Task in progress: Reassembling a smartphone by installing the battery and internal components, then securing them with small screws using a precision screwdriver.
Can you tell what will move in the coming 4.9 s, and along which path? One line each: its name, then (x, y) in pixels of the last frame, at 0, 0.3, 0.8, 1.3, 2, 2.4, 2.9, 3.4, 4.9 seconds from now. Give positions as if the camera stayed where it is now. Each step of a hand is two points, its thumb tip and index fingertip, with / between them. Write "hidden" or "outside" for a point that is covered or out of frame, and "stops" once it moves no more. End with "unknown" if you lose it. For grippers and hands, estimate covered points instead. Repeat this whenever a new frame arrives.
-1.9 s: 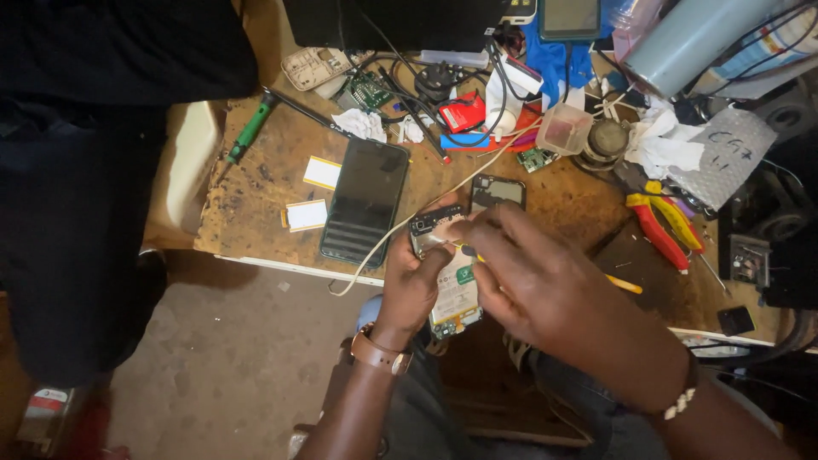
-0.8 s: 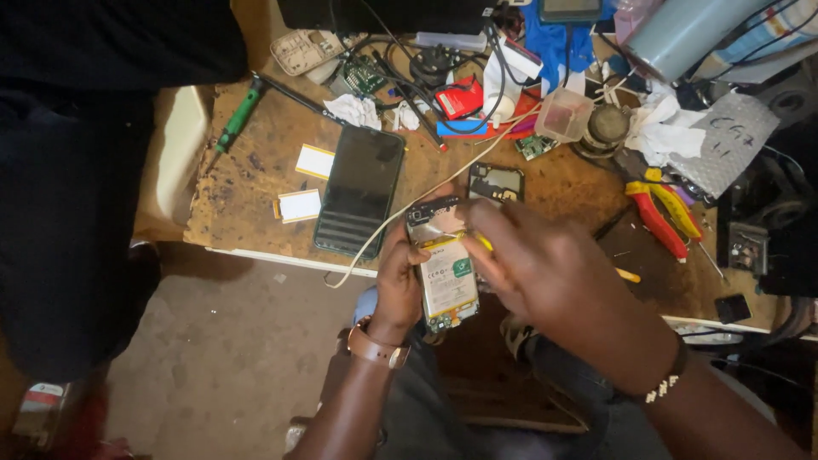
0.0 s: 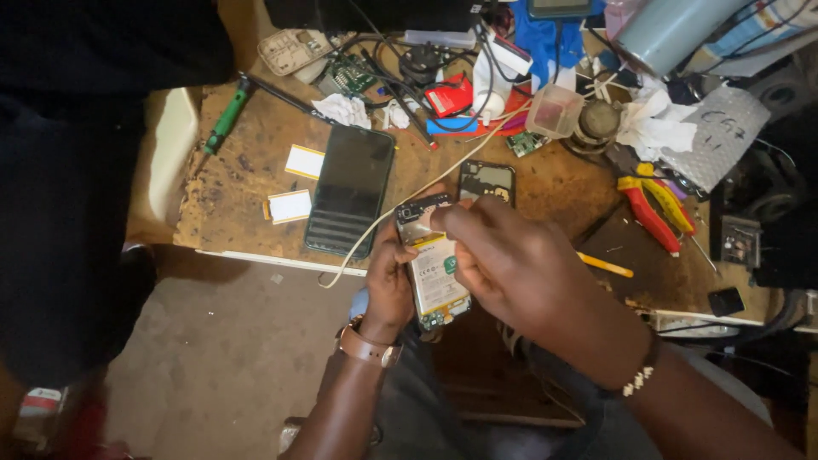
yellow and black precision screwdriver: (500, 216) (511, 210) (529, 205) (516, 211) (525, 192) (510, 195) (518, 193) (515, 196) (509, 198)
left hand: (414, 246)/(430, 205) (407, 230)/(424, 174) (389, 222)/(422, 174) (389, 221)/(422, 175) (435, 228)/(448, 201) (436, 226)/(455, 203) (435, 224)/(461, 205) stops
right hand: (467, 254)/(441, 228) (499, 227)/(488, 215) (525, 209)/(516, 210) (511, 216)/(507, 211) (545, 190)/(524, 186) (527, 195)/(508, 190) (539, 190)/(521, 182) (531, 197)/(513, 189) (521, 199)/(507, 192)

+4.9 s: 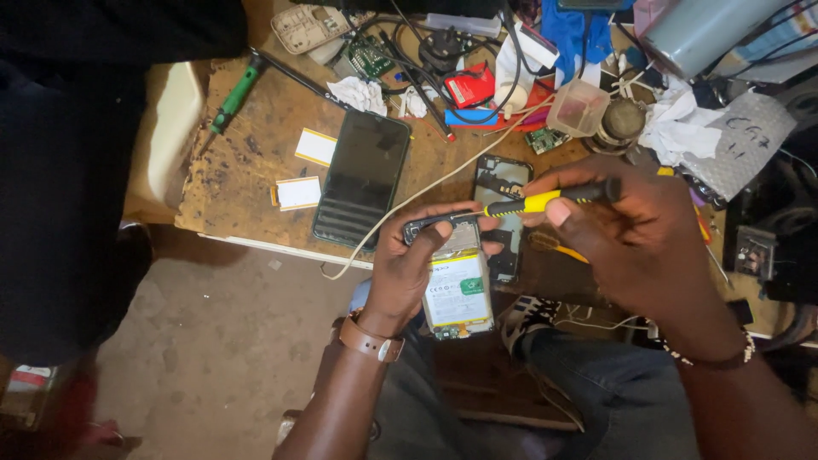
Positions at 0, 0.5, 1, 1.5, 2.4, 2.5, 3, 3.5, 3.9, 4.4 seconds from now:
yellow and black precision screwdriver: (537, 202) (529, 215) (493, 250) (496, 240) (500, 227) (500, 233) (503, 227) (496, 234) (498, 233) (502, 224)
left hand: (453, 227)/(479, 209) (451, 222)/(474, 208) (448, 215)/(463, 199) stops
right hand: (550, 205)/(534, 196) (537, 224)/(527, 209) (473, 257)/(495, 242) (499, 252)/(466, 212) (479, 236)/(482, 189) (483, 244)/(476, 190) (482, 238)/(480, 196) (481, 239)/(458, 192) (480, 238)/(464, 190) (488, 234)/(474, 198)

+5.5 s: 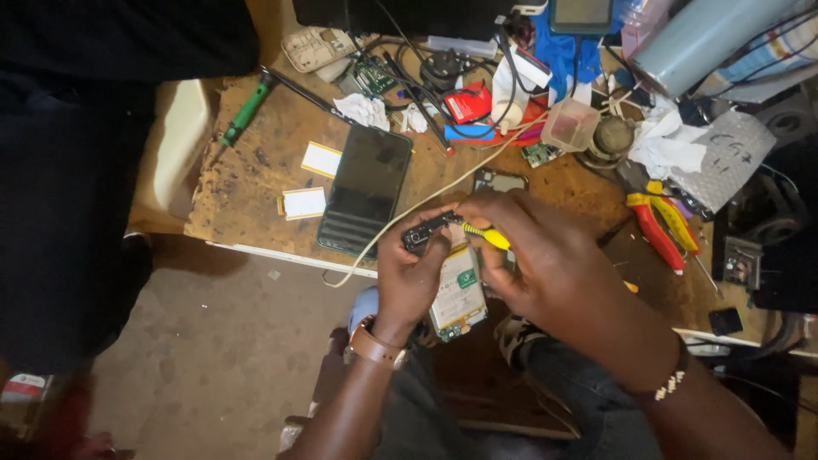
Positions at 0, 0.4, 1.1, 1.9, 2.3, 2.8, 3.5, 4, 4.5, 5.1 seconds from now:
yellow and black precision screwdriver: (495, 238) (574, 177) (538, 215) (553, 211) (527, 210) (505, 208) (504, 209) (504, 212) (492, 261) (495, 244)
left hand: (444, 230)/(458, 209) (438, 229)/(451, 203) (418, 228)/(446, 201) (393, 212)/(455, 203) (419, 227)/(473, 220) (420, 229)/(461, 225) (419, 229)/(462, 224) (418, 229)/(464, 225) (411, 225)/(473, 209) (420, 224)/(468, 214)
right hand: (486, 242)/(460, 206) (558, 194)/(552, 178) (529, 221)/(523, 214) (550, 209)/(542, 214) (548, 198)/(526, 203) (517, 203)/(502, 203) (517, 205)/(500, 204) (514, 211)/(499, 207) (480, 272)/(474, 248) (477, 253)/(477, 223)

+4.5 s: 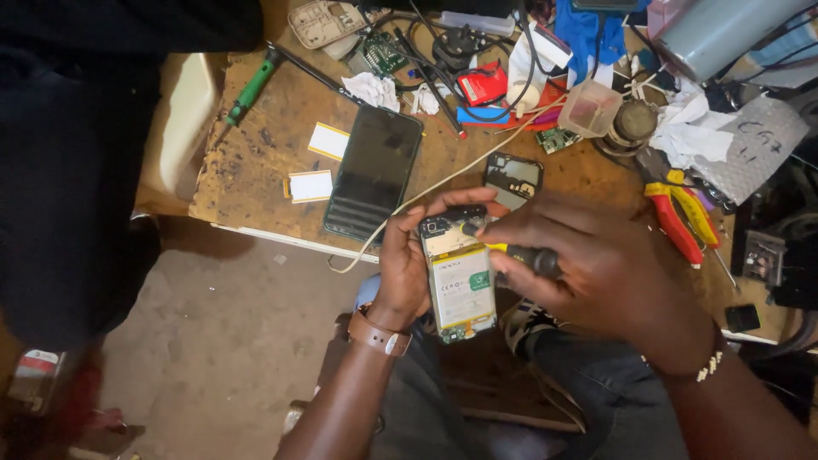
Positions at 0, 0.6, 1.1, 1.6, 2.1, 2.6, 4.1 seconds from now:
opened smartphone with yellow-edged battery: (459, 273) (460, 273) (456, 276) (443, 281) (435, 296) (434, 291) (447, 270)
yellow and black precision screwdriver: (506, 250) (510, 232) (501, 239) (499, 233) hidden hidden (537, 200)
left hand: (421, 211)/(486, 196) (430, 210)/(481, 201) (434, 232)/(437, 213) (411, 228)/(423, 215) (415, 215)/(434, 191) (405, 217)/(419, 199) (404, 213)/(467, 188)
right hand: (493, 261)/(487, 236) (490, 241)/(491, 209) (483, 243)/(474, 205) (488, 244)/(466, 210) (488, 246)/(482, 205) (503, 252)/(478, 206) (548, 198)/(534, 196)

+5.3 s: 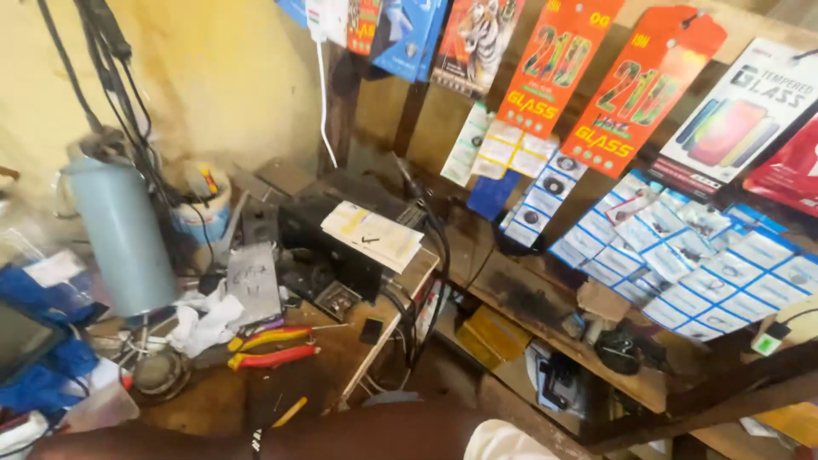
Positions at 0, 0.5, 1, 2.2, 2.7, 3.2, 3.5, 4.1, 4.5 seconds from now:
yellow and black precision screwdriver: hidden hidden (192, 386) outside stops
white paper sleeve with yellow print: (372, 234) (372, 234) (372, 234) (386, 172) (398, 177) (362, 443) (370, 459) (364, 244) (420, 184)
left hand: (399, 324)/(433, 333) (406, 370)/(414, 388) outside outside outside outside/(246, 449) outside outside outside

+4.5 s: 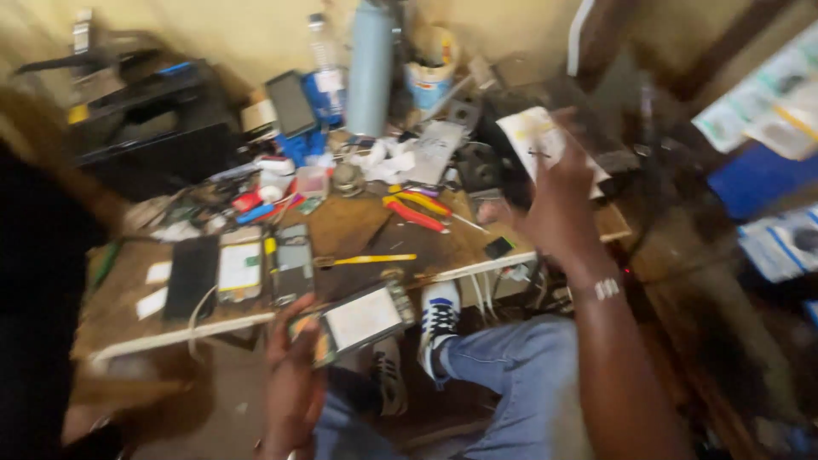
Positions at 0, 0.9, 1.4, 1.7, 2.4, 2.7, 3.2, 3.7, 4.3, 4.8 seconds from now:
white paper sleeve with yellow print: (543, 147) (536, 165) (536, 165) (536, 165) (536, 165) (536, 165) (536, 165) (532, 134) (265, 319) (225, 377)
backless black smartphone with copper patch: (355, 322) (360, 318) (356, 322) (369, 311) (349, 329) (354, 325) (360, 361) (311, 356) (199, 341) (222, 343)
left hand: (315, 325)/(308, 300) (294, 312)/(341, 286) (292, 310)/(348, 277) (313, 310)/(357, 310) (297, 330)/(331, 296) (313, 325)/(324, 289) (358, 337)/(361, 326) (305, 337)/(311, 304) (159, 344)/(176, 288) (194, 336)/(200, 285)
right hand: (482, 225)/(526, 146) (417, 326)/(347, 322) (428, 312)/(349, 337) (439, 321)/(383, 311) (392, 350)/(380, 341) (367, 362)/(350, 340) (396, 344)/(381, 319) (529, 169)/(581, 115) (388, 331)/(355, 271) (361, 379)/(320, 316)

